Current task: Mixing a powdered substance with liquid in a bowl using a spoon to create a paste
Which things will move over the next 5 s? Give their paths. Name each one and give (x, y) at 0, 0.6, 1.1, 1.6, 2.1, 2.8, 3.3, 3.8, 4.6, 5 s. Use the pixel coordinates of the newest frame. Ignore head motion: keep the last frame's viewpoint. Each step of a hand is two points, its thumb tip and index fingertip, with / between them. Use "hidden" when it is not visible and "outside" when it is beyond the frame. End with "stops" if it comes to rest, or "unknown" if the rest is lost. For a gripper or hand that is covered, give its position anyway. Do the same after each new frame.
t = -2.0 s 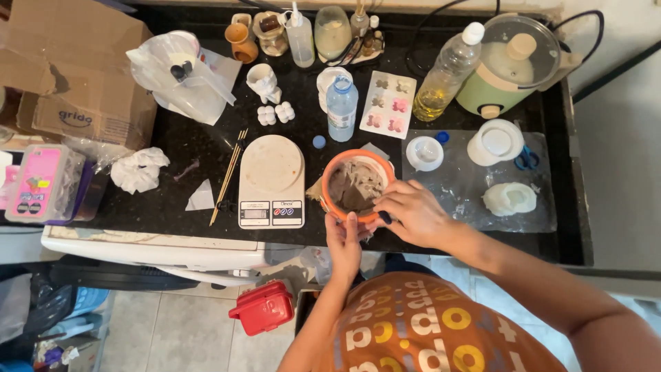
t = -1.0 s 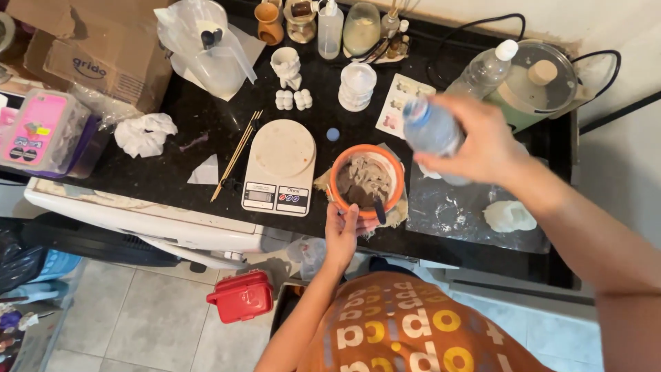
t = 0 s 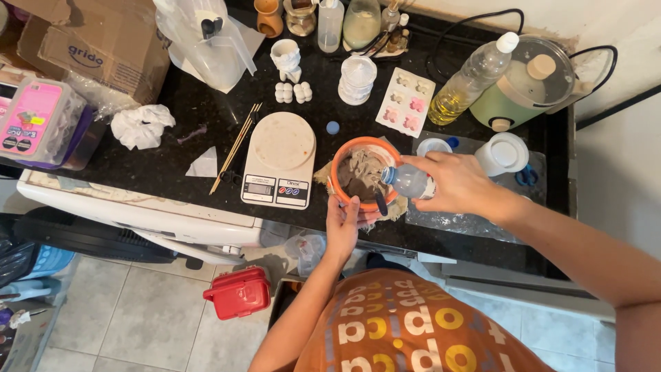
blue plastic water bottle: (412, 181) (411, 182) (411, 183) (410, 177) (400, 84) (361, 95) stops
spoon with dark blue handle: (379, 199) (379, 199) (379, 199) (379, 199) (379, 199) (379, 199) (398, 161) (380, 182) (383, 167) (388, 168)
right hand: (415, 203)/(401, 159) (417, 204)/(401, 163) (417, 205)/(401, 163) (412, 198)/(399, 151) (379, 96)/(405, 48) (385, 229)/(374, 198) (387, 161)/(384, 155) (379, 185)/(373, 188) (383, 158)/(387, 164) (381, 162)/(385, 159)

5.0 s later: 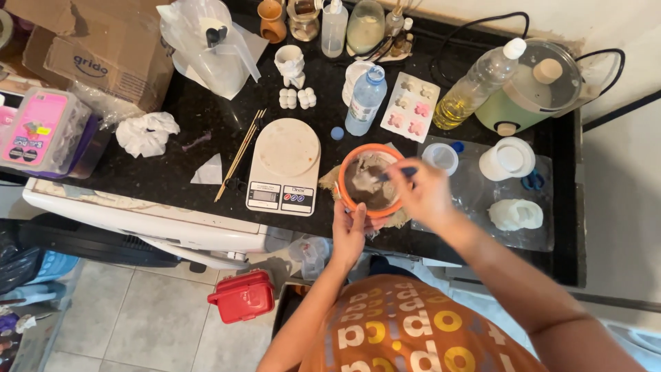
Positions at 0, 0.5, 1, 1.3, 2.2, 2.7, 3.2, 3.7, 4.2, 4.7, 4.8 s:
spoon with dark blue handle: (393, 175) (382, 191) (405, 168) (384, 170) (384, 205) (408, 156) (386, 200) (399, 165) (389, 164) (392, 194) (393, 201)
left hand: (363, 200)/(359, 205) (362, 200)/(359, 202) (362, 202)/(359, 204) (364, 201)/(359, 202) (351, 192)/(353, 192) (351, 192)/(343, 182) (347, 191)/(342, 179) (348, 191)/(342, 179) (349, 191)/(343, 179) (344, 179)/(344, 170) (346, 178)/(346, 170)
right hand: (386, 170)/(390, 167) (383, 186)/(383, 182) (403, 173)/(403, 167) (380, 173)/(376, 170) (393, 197)/(385, 199) (403, 162)/(400, 159) (395, 193)/(388, 196) (397, 171)/(390, 169) (390, 172)/(386, 171) (393, 192)/(389, 191) (402, 198)/(398, 199)

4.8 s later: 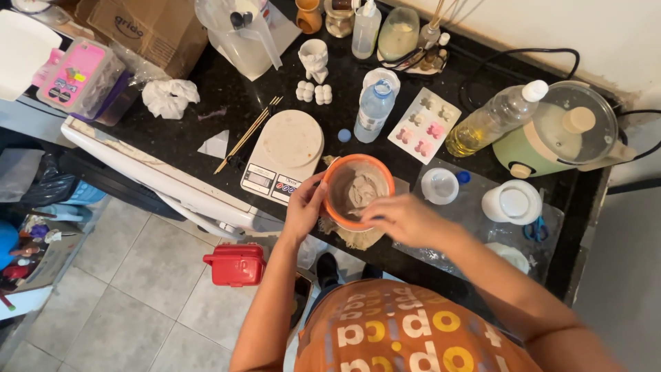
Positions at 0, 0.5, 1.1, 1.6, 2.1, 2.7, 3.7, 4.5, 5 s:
orange bowl: (357, 192) (356, 193) (354, 194) (353, 195) (350, 193) (348, 194) (367, 196) stops
spoon with dark blue handle: (367, 217) (373, 208) (366, 189) (357, 180) (376, 187) (358, 214) (389, 204) (394, 189) (391, 194)
left hand: (327, 185)/(330, 176) (327, 197)/(325, 199) (349, 220)/(348, 232) (355, 159)/(360, 161) (321, 176)/(327, 177) (315, 177)/(324, 178) (360, 173)/(350, 169) (364, 175)/(355, 172) (364, 174)/(355, 171)
right hand: (368, 218)/(363, 218) (368, 214)/(364, 215) (360, 196)/(357, 194) (347, 186)/(349, 182) (364, 183)/(371, 192) (353, 212)/(351, 211) (395, 192)/(394, 196) (395, 191)/(393, 192) (406, 190)/(404, 193)

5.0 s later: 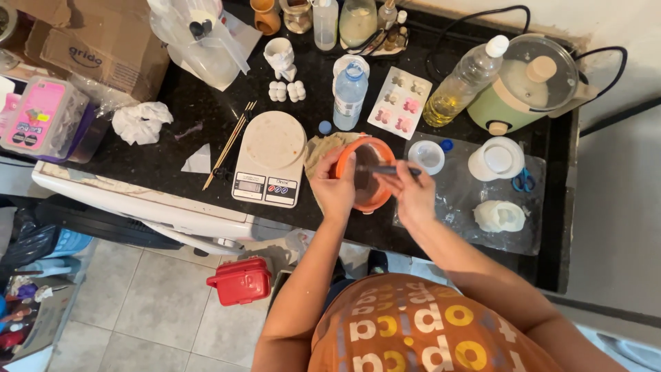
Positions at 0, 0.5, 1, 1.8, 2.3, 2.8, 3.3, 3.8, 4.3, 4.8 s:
spoon with dark blue handle: (385, 169) (384, 180) (387, 194) (378, 185) (394, 177) (380, 182) (385, 166) (372, 197) (387, 192) (384, 180)
left hand: (356, 155)/(346, 154) (357, 157)/(349, 161) (349, 159)/(340, 161) (348, 158)/(339, 157) (343, 160)/(335, 159) (349, 160)/(341, 158) (345, 158)/(338, 157) stops
right hand: (399, 162)/(397, 166) (394, 172)/(392, 173) (374, 193)/(369, 191) (369, 191)/(365, 191) (399, 173)/(396, 175) (366, 181)/(366, 176) (376, 172)/(375, 167) (366, 190)/(364, 187) (371, 195)/(368, 194) (375, 187)/(370, 187)

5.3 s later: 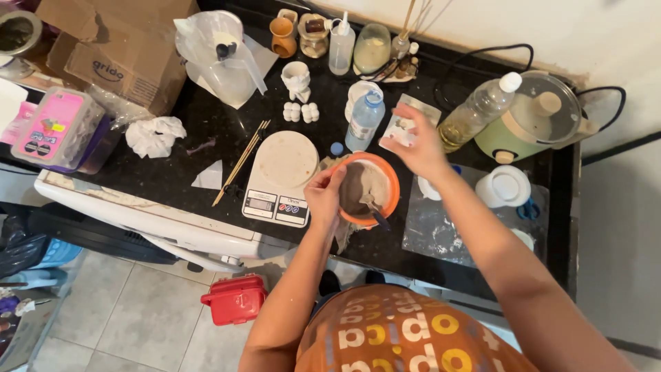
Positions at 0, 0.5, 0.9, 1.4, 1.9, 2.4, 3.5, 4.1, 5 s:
blue plastic water bottle: (365, 121) (424, 97) (409, 178) (397, 192) (395, 190) (394, 189) (397, 177) (369, 122) (369, 123)
left hand: (350, 165)/(344, 169) (343, 165)/(340, 165) (338, 172)/(334, 165) (338, 173)/(334, 166) (338, 173)/(333, 167) (339, 172)/(334, 166) (340, 171)/(335, 166) (339, 172)/(335, 167) (325, 143)/(326, 148)
right hand: (378, 145)/(396, 109) (399, 111)/(440, 68) (400, 204)/(397, 155) (399, 216)/(386, 173) (397, 213)/(382, 171) (396, 210)/(383, 170) (390, 201)/(385, 152) (358, 128)/(383, 98) (290, 292)/(286, 285)

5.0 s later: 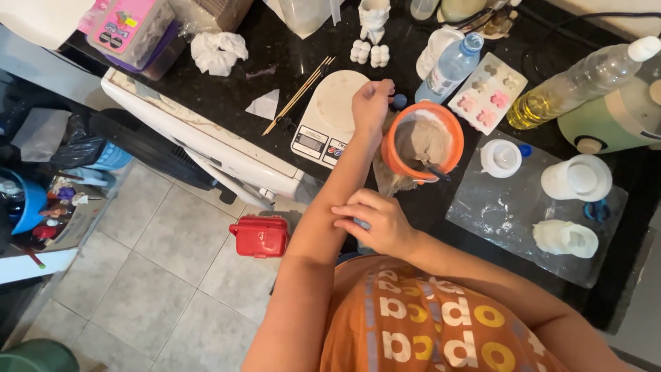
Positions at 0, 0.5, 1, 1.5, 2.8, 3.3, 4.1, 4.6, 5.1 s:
spoon with dark blue handle: (434, 169) (434, 169) (434, 169) (455, 133) (419, 139) (420, 148) (435, 121) (432, 119) (426, 119)
left hand: (393, 81)/(392, 88) (393, 97)/(392, 96) (406, 112)/(404, 106) (405, 115)/(405, 109) (407, 110)/(406, 106) (409, 111)/(408, 109) stops
right hand: (335, 219)/(333, 211) (491, 165)/(494, 153) (450, 186)/(461, 158) (436, 138)/(435, 133) (404, 143)/(402, 140) (406, 151)/(406, 148) (424, 123)/(426, 121) (420, 123)/(421, 120) (411, 125)/(412, 122)

